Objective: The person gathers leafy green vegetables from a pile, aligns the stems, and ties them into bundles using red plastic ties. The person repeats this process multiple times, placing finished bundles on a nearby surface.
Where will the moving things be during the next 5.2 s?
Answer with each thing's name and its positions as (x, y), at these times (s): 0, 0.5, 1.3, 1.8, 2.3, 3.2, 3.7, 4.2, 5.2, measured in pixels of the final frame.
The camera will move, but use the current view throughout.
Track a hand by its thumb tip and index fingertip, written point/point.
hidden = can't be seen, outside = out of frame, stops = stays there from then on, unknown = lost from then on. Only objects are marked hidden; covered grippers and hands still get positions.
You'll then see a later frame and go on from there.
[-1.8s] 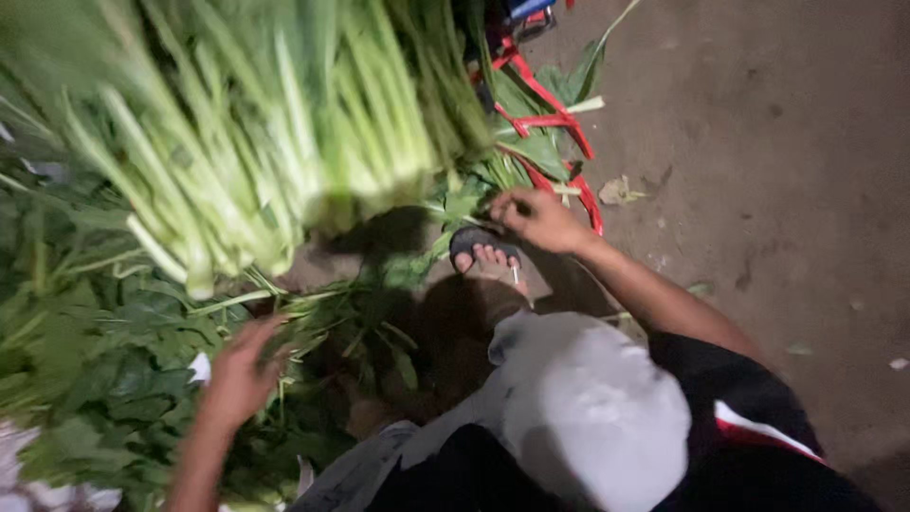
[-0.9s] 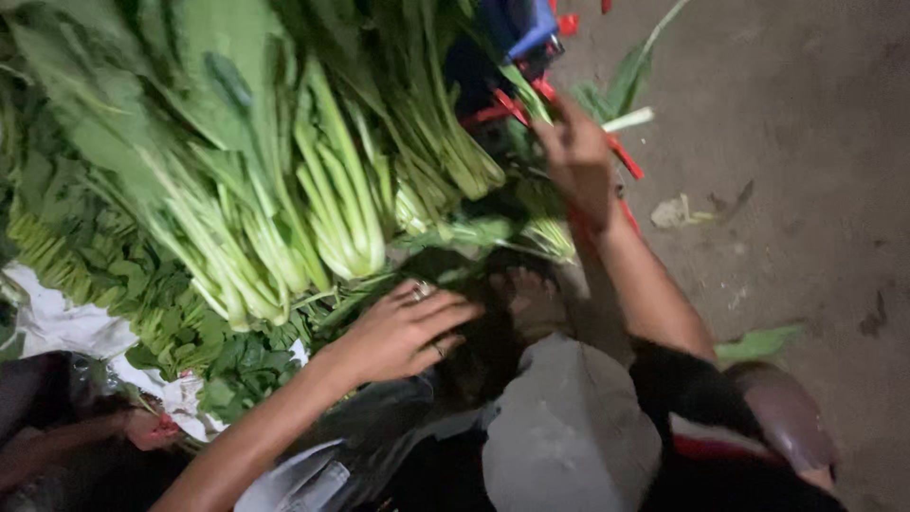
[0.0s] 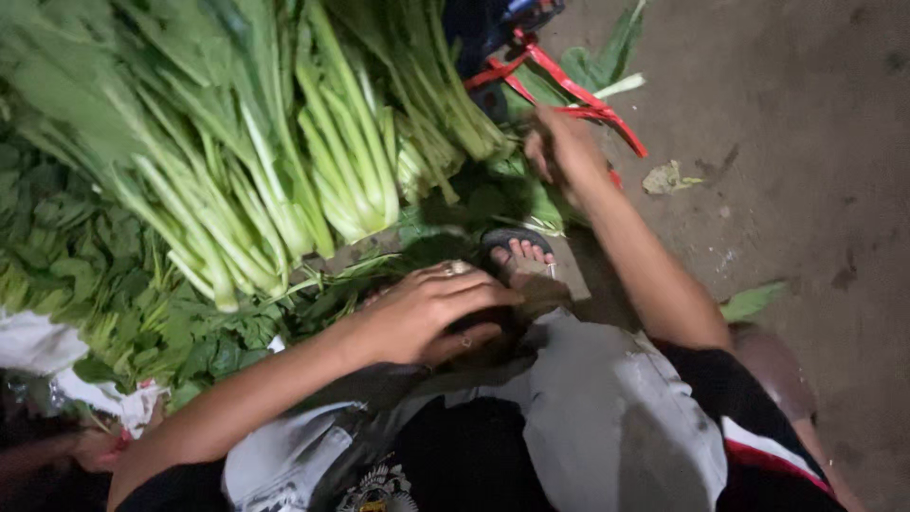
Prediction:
red plastic tie: hidden outside (507, 20) (507, 20) (507, 20) (507, 20) (507, 20) (444, 22) (460, 14)
single green leaf with long stem: hidden hidden (432, 111) (412, 46) (719, 124) (644, 159) stops
left hand: (485, 343)/(513, 306) (264, 244)/(275, 220) (355, 110)/(379, 3) (376, 122)/(372, 102) (361, 106)/(343, 63) (301, 51)/(296, 32) (382, 79)/(373, 60) (403, 72)/(412, 29) (437, 71)/(449, 36)
right hand: (545, 115)/(531, 133) (516, 29)/(517, 44) (515, 199)/(495, 201) (441, 109)/(456, 61) (681, 200)/(713, 182) (428, 140)/(419, 137) (498, 125)/(486, 108) (576, 24)/(539, 52) (524, 37)/(518, 16)

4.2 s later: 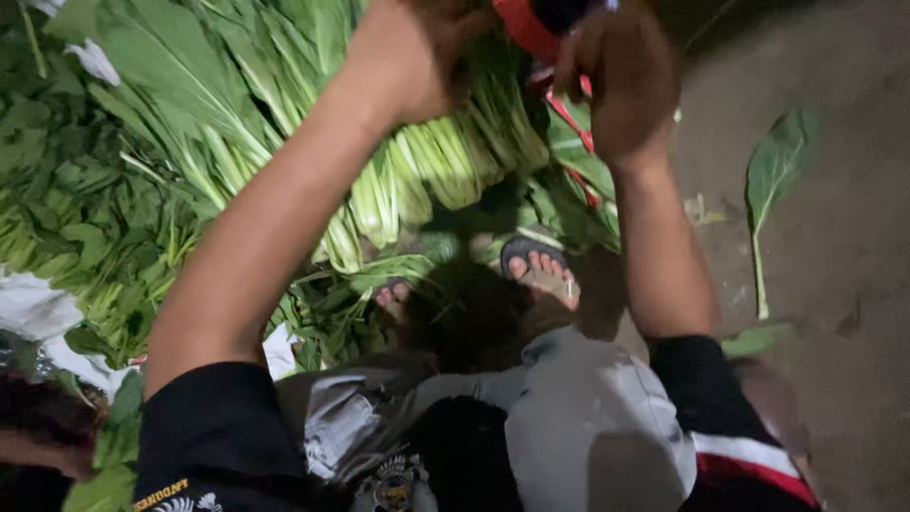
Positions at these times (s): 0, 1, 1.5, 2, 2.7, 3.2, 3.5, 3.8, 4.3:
red plastic tie: (529, 31) (525, 27) outside (321, 265) (138, 145) (211, 165) (172, 95) (208, 166) (203, 182)
left hand: (458, 76)/(473, 35) (492, 79)/(509, 47) outside unknown
right hand: (646, 51)/(600, 73) (571, 58)/(568, 37) outside/(389, 11) (354, 134)/(284, 113) (290, 170)/(292, 149) (331, 163)/(312, 152) (269, 148)/(269, 154) (272, 140)/(233, 128) (232, 155)/(232, 146)

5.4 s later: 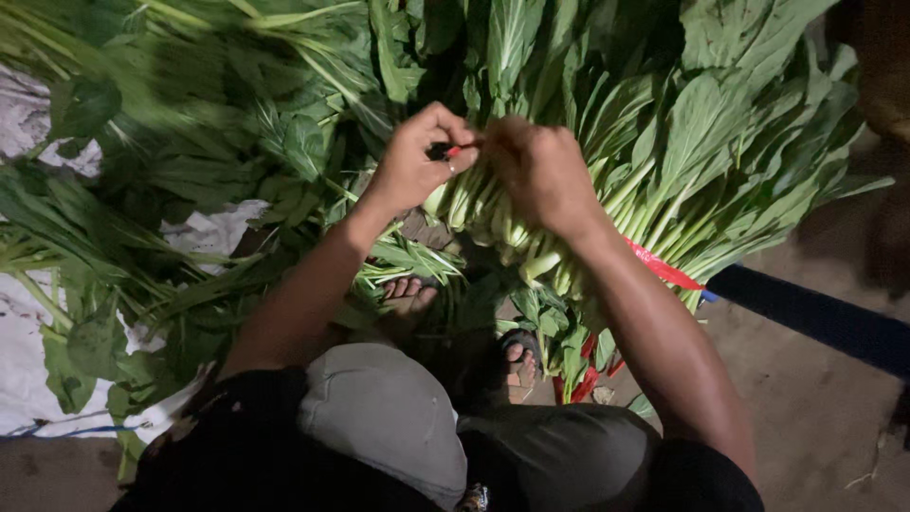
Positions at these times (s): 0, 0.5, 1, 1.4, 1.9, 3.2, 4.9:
red plastic tie: (462, 148) (483, 138) (466, 133) (482, 133) (487, 127) (482, 114) (645, 279)
left hand: (474, 158)/(460, 138) (469, 147)/(466, 135) (455, 131)/(467, 127) (469, 139)/(468, 131) (477, 140)/(474, 128) (448, 106)/(455, 96) (418, 129)/(429, 122)
right hand: (492, 151)/(491, 143) (487, 148)/(488, 131) (486, 144)/(476, 136) (492, 143)/(484, 140) (497, 133)/(495, 122) (502, 134)/(510, 106) (462, 145)/(446, 136)

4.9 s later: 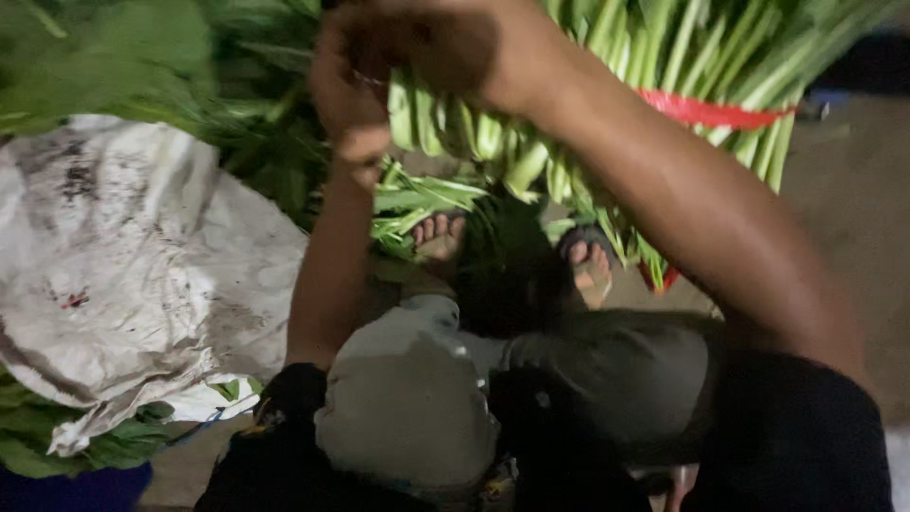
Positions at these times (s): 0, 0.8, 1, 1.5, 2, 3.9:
large bundle of leafy greens: (640, 64) (640, 64) (640, 64) (640, 64) (640, 64) outside
red plastic tie: (697, 111) (527, 64) (539, 54) (537, 43) (676, 5) (594, 11)
left hand: (359, 43)/(368, 28) (367, 25)/(358, 17) outside (749, 144)/(790, 136) (467, 29)/outside outside
right hand: (389, 46)/(369, 44) (599, 133)/(627, 31) (594, 152)/(669, 12) (651, 101)/outside outside (642, 28)/outside

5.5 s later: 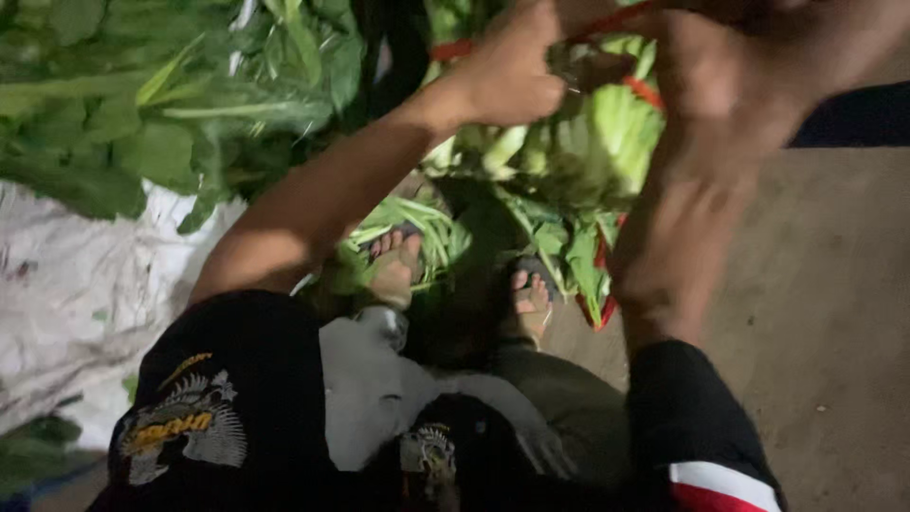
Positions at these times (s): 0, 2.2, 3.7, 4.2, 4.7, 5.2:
large bundle of leafy greens: (555, 100) (555, 100) (555, 100) (555, 100) (571, 22) (534, 4)
red plastic tie: (619, 28) (567, 101) outside outside outside outside
left hand: (605, 78)/(629, 26) (524, 6)/(531, 17) (534, 101)/(547, 82) (555, 86)/(587, 69) (500, 56)/(512, 30) (399, 38)/(407, 67)

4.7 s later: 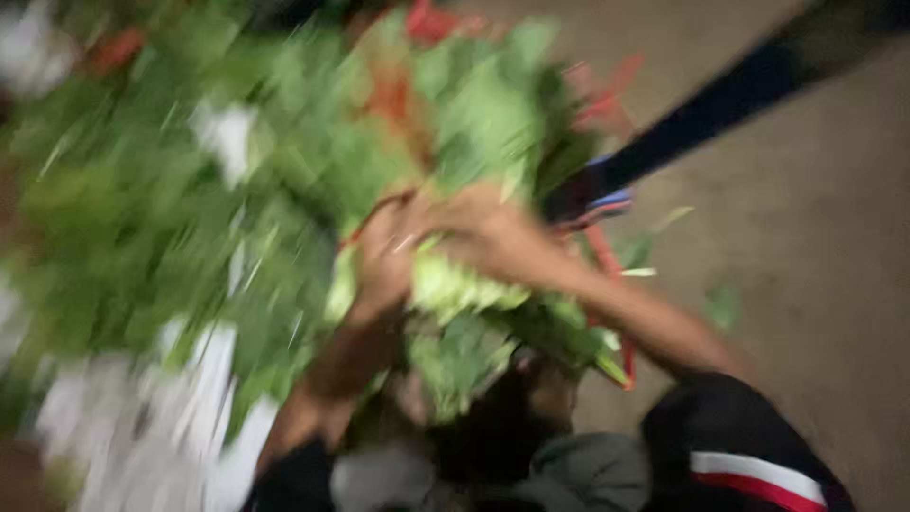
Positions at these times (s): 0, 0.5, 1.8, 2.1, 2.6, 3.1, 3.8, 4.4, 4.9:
large bundle of leafy greens: (448, 171) (427, 167) (468, 141) (463, 157) (467, 134) stops
red plastic tie: (398, 178) (331, 175) (271, 220) (225, 231) (408, 129) (454, 109) (454, 97) (495, 54) (596, 4)
left hand: (405, 217)/(408, 196) (337, 235)/(352, 249) (416, 224)/(410, 197) (400, 294)/(397, 266) (367, 228)/(343, 206) (524, 295)/(552, 259) (486, 192)/(496, 168) (526, 172)/(537, 156) (517, 169)/(529, 156)
right hand: (437, 246)/(418, 222) (405, 265)/(412, 260) (325, 220)/(314, 225) (273, 217)/(269, 228) (429, 146)/(425, 162) (465, 116)/(460, 140) (495, 129)/(487, 140) (517, 96)/(505, 108) (592, 30)/(580, 53)

